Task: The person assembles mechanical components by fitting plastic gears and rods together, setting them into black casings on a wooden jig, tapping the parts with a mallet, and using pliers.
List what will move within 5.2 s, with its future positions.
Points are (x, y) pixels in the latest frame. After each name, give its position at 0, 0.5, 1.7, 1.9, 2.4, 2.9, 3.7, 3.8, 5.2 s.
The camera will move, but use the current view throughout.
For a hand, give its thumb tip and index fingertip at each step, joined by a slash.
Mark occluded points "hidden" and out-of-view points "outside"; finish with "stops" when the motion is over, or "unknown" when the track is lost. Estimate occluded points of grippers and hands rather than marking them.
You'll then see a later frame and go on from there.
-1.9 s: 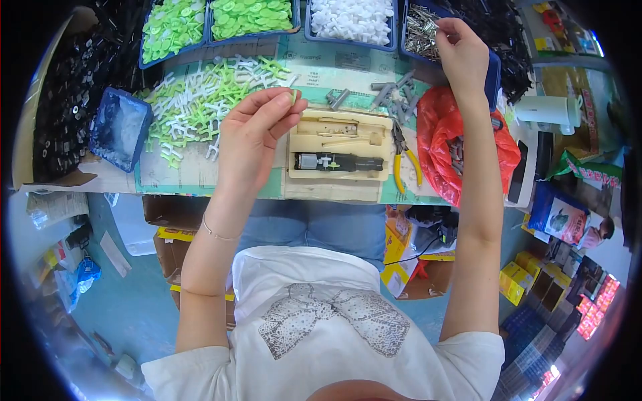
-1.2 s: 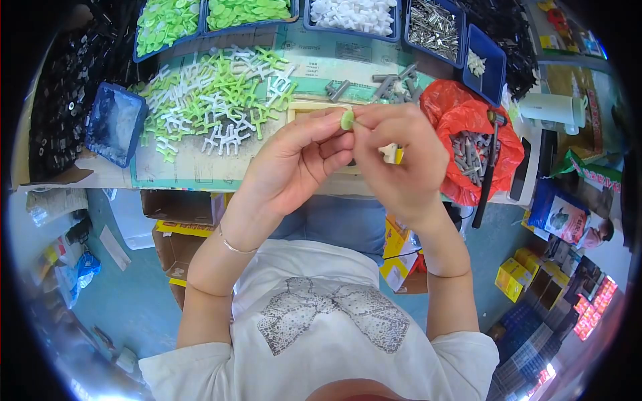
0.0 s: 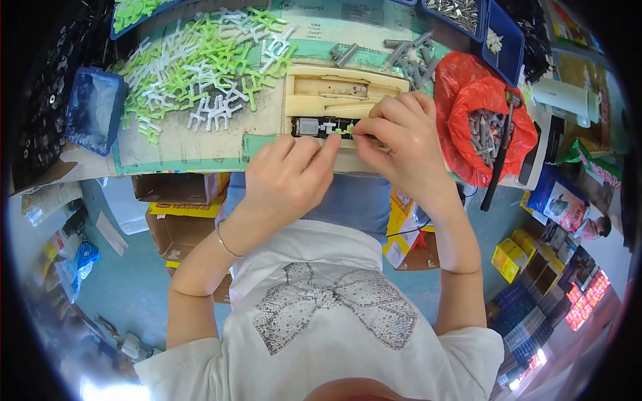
blue tray of metal pins: (453, 12) (453, 12) outside outside outside stops
small blue tray of white bits: (504, 43) (504, 43) (504, 43) (504, 43) (506, 37) (497, 29) (497, 35) stops
green forked plastic rod: hidden hidden hidden hidden hidden hidden (286, 59) (290, 59) (73, 140)
left hand: (321, 159)/(337, 138) (326, 164)/(343, 141) outside outside outside (248, 78)/(241, 68) (277, 70)/(266, 65) (274, 72)/(262, 73) (68, 146)/(67, 137)
right hand: (365, 136)/(366, 132) (370, 137)/(367, 130) (453, 30)/(454, 23) (453, 29)/(453, 22) (488, 52)/(502, 46) (480, 56)/(482, 51) (412, 70)/(401, 47) (400, 67)/(387, 47) (268, 75)/(265, 41)

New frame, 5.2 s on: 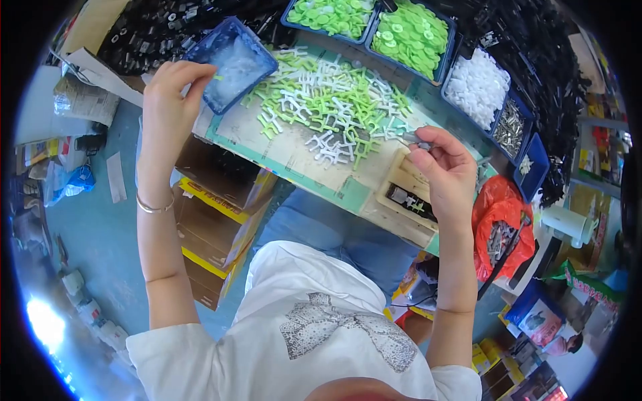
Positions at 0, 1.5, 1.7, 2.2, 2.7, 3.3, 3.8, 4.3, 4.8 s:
green forked plastic rod: (217, 77) (416, 181) (420, 187) (430, 209) (421, 208) (426, 210) (424, 208) (424, 208) hidden
gray plastic tube: (414, 140) (433, 191) (438, 197) (442, 219) (430, 214) (433, 215) (433, 215) (433, 215) hidden
black casing cover: hidden hidden hidden hidden hidden hidden outside outside (449, 227)
left hand: (201, 75)/(206, 67) (407, 179)/(414, 165) (416, 189)/(423, 174) (409, 210)/(426, 204) (405, 216)/(423, 207) (406, 213)/(425, 201) outside outside (426, 220)/(455, 205)
right hand: (413, 155)/(417, 131) (435, 218)/(449, 198) (434, 221)/(451, 199) (442, 239)/(455, 228) (433, 233)/(443, 221) (447, 232)/(458, 221) (452, 227)/(458, 222) (456, 201)/(464, 184) (445, 227)/(437, 229)

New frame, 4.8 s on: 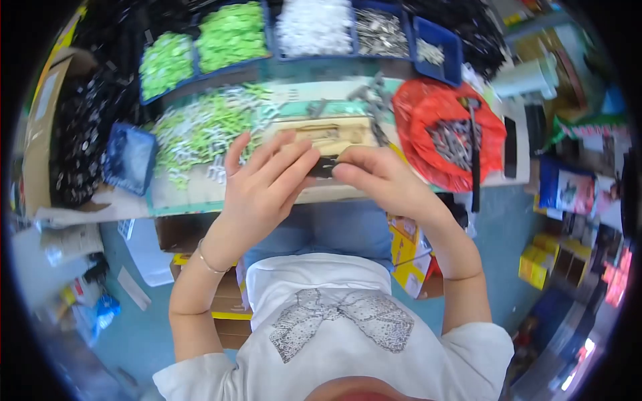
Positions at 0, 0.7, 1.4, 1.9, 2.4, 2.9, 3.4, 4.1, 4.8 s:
black casing half with motor: (333, 167) (333, 167) (333, 167) hidden hidden hidden hidden (338, 167) (320, 168)
black casing cover: (324, 166) (341, 161) (339, 159) (335, 161) (314, 165) (294, 170) (311, 166) (335, 161) (318, 167)
black-handled mallet: hidden (479, 116) (411, 170) (378, 179) (352, 151) (351, 182) (321, 177) (480, 120) (464, 148)
yellow-handled pliers: (384, 140) (384, 140) (384, 140) (384, 140) (384, 140) (384, 140) (384, 140) (384, 140) (398, 162)
left hand: (307, 175)/(306, 145) (321, 176)/(325, 158) (321, 176)/(326, 157) (319, 178)/(324, 158) (322, 197)/(326, 185) (324, 206)/(324, 204) (330, 209)/(329, 204) (329, 189)/(331, 169) (315, 154)/(328, 147)
right hand: (337, 168)/(339, 174) (473, 117)/(484, 107) (392, 166)/(390, 144) (375, 177)/(371, 150) (347, 148)/(345, 135) (322, 177)/(311, 153) (287, 174)/(279, 148) (475, 122)/(481, 105) (389, 178)/(397, 175)

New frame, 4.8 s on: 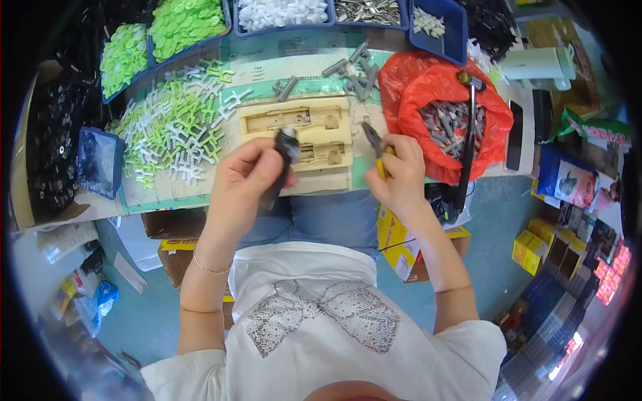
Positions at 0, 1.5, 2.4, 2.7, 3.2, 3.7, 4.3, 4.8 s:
black casing cover: (278, 165) (176, 218) hidden hidden hidden hidden hidden hidden
yellow-handled pliers: (381, 153) (384, 145) (370, 136) stops
black casing half: hidden hidden hidden outside (296, 149) (284, 154) (272, 160) (272, 160)
left hand: (272, 152)/(290, 140) (199, 238)/(196, 225) (228, 113)/(227, 107) (211, 110)/(207, 104) (184, 121)/(183, 112) (216, 171)/(149, 148) (199, 145)/(147, 125) (183, 130)/(145, 120)
right hand: (372, 168)/(381, 165) (375, 161)/(386, 156) outside outside (330, 153)/(323, 145) (315, 170)/(306, 160) (206, 128)/(188, 80) (197, 114)/(186, 90)

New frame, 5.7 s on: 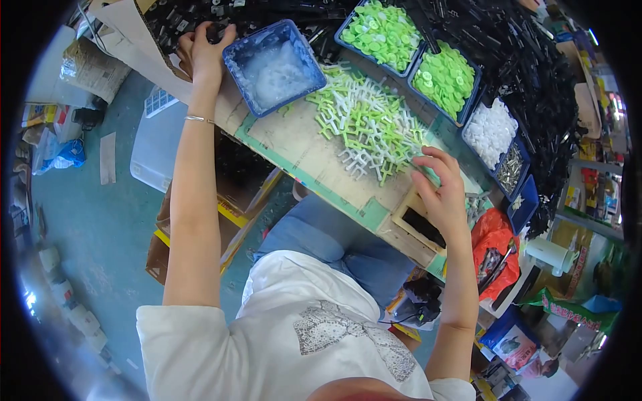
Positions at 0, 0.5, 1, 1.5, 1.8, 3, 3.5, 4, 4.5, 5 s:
small electric motor: hidden hidden (321, 170) (444, 206) (410, 216) (416, 219) stops
bunch of small electric motors: (213, 34) (213, 55) hidden hidden hidden (379, 136) stops
white plastic gear: hidden hidden hidden hidden hidden hidden hidden hidden (482, 213) (458, 227)
thin metal pin: hidden hidden hidden hidden hidden hidden hidden hidden (488, 220) (456, 227)
left hand: (235, 30)/(208, 21) (220, 58)/(214, 49) (329, 155)/(334, 120) (412, 158)/(422, 144) (403, 132)/(403, 122) (411, 232)/(424, 222) (485, 169)/(490, 164) (496, 174)/(494, 168) (478, 209)/(480, 203) (448, 228)/(457, 218)
right hand: (416, 176)/(418, 162) (413, 189)/(414, 176) (383, 196)/(386, 176) (447, 213)/(450, 204) (411, 227)/(424, 223) (435, 245)/(442, 239) (508, 177)/(513, 173) (512, 176)/(517, 174) (489, 225)/(491, 222) (459, 233)/(460, 229)

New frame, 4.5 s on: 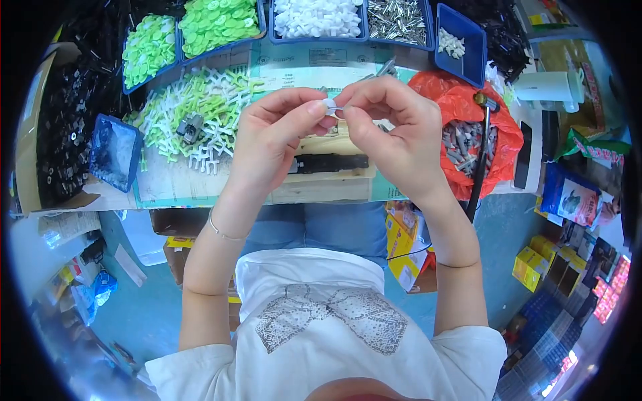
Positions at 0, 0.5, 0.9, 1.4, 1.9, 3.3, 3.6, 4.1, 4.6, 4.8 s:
white plastic gear: (329, 106) (315, 148) (314, 184) (304, 163) stops
thin metal pin: (339, 108) (322, 146) hidden hidden hidden hidden hidden hidden hidden hidden
green plastic gear: hidden hidden hidden hidden hidden (302, 85) (302, 108) (310, 172) hidden hidden
thin metal pin: hidden hidden hidden hidden hidden (313, 91) (315, 110) hidden hidden hidden
left hand: (313, 107)/(322, 94) (305, 157)/(293, 142) (305, 208)/(307, 205) (296, 182)/(302, 169) (225, 67)/(220, 55) (289, 80)/(295, 80) (295, 108)/(299, 104) (301, 188)/(302, 175) (315, 199)/(313, 179) (319, 202)/(317, 173)
right hand: (348, 113)/(351, 107) (331, 151)/(333, 144) (327, 185)/(329, 179) (323, 160)/(323, 153) (395, 22)/(402, 17) (323, 98)/(343, 93) (320, 124)/(332, 120) (322, 179)/(318, 168) (326, 174)/(323, 167) (326, 173)/(323, 166)

